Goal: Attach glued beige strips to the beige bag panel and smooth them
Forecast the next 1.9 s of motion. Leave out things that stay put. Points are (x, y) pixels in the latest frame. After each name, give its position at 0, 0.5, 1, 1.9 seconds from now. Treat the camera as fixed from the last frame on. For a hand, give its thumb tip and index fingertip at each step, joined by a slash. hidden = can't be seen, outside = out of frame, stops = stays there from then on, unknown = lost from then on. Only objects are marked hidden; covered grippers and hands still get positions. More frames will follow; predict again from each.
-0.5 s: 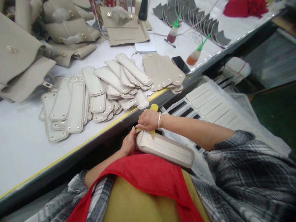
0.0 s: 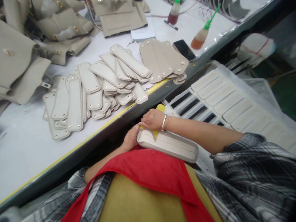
beige bag panel: (167, 146) (171, 149) (160, 144) (164, 146)
yellow strip with beige edge: (157, 122) (177, 136) (194, 167) (137, 153)
left hand: (139, 125)/(144, 125) (145, 129)/(151, 127) (143, 126)/(143, 127) (130, 120)/(144, 123)
right hand: (139, 125)/(145, 124) (158, 129)/(163, 131) (189, 161)/(181, 154) (139, 148)/(137, 148)

